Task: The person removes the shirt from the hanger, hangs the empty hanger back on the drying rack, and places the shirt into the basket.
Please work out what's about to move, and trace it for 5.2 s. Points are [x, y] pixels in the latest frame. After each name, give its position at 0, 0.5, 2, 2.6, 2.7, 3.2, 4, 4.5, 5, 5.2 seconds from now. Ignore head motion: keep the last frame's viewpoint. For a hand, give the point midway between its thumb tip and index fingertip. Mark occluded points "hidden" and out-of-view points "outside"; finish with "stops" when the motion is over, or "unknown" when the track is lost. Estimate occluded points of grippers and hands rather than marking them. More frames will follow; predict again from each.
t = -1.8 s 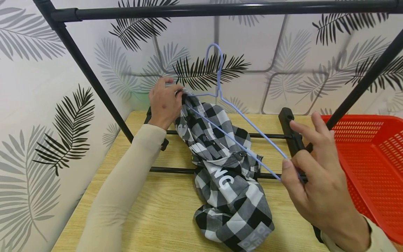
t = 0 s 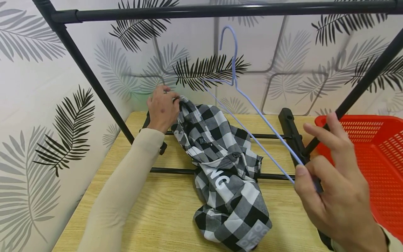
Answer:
light blue wire hanger: [244, 109] [249, 98] [257, 85] [249, 93] [249, 93] [250, 92] [239, 94] stops
left hand: [182, 99] [185, 103] [191, 112] [191, 113] [192, 113] [193, 114] [198, 113] [203, 115] [213, 120] [218, 123]
right hand: [297, 169] [302, 167] [312, 149] [298, 148] [298, 148] [294, 151] [292, 150] [286, 147] [274, 146] [270, 146]

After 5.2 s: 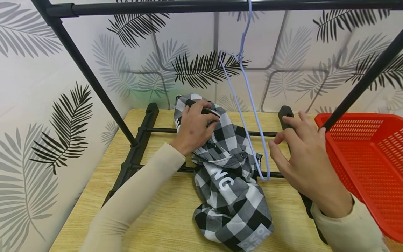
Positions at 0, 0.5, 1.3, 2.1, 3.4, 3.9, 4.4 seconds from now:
black and white checkered shirt: [228, 174] [228, 174] [230, 176] [231, 176] [237, 168] [241, 166] [244, 167]
left hand: [217, 121] [226, 127] [238, 137] [242, 139] [224, 138] [219, 143] [215, 149]
right hand: [270, 144] [261, 144] [245, 139] [245, 139] [279, 131] [296, 130] [311, 129]

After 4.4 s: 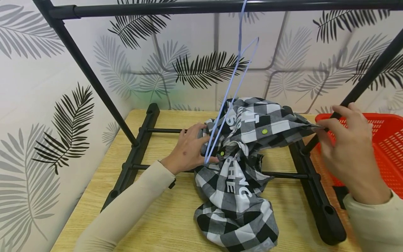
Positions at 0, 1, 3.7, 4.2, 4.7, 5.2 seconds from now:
black and white checkered shirt: [244, 167] [248, 167] [291, 172] [291, 173] [294, 174] [295, 178]
left hand: [216, 149] [209, 163] [243, 159] [250, 160] [258, 159] [263, 160]
right hand: [311, 128] [339, 127] unknown

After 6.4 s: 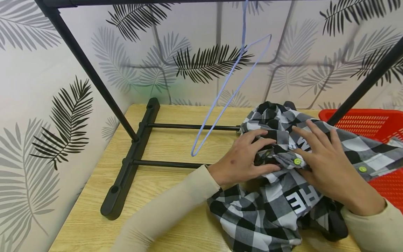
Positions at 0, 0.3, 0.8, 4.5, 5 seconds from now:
black and white checkered shirt: [293, 177] [294, 176] [297, 175] [339, 170] [342, 171]
left hand: [272, 154] [266, 158] [256, 174] [246, 171] [252, 166]
right hand: [289, 160] [300, 156] [318, 152] unknown

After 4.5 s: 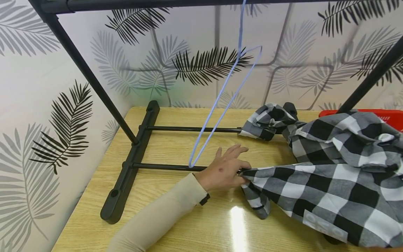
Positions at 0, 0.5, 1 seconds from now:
left hand: [246, 173] [252, 168] [259, 166]

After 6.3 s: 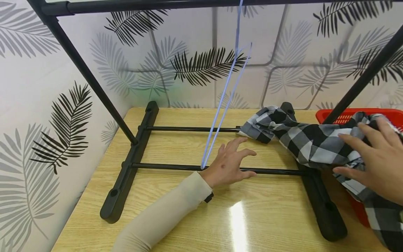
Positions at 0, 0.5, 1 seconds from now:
black and white checkered shirt: [346, 149] [346, 149] [343, 140]
right hand: [332, 151] [291, 142] [289, 134]

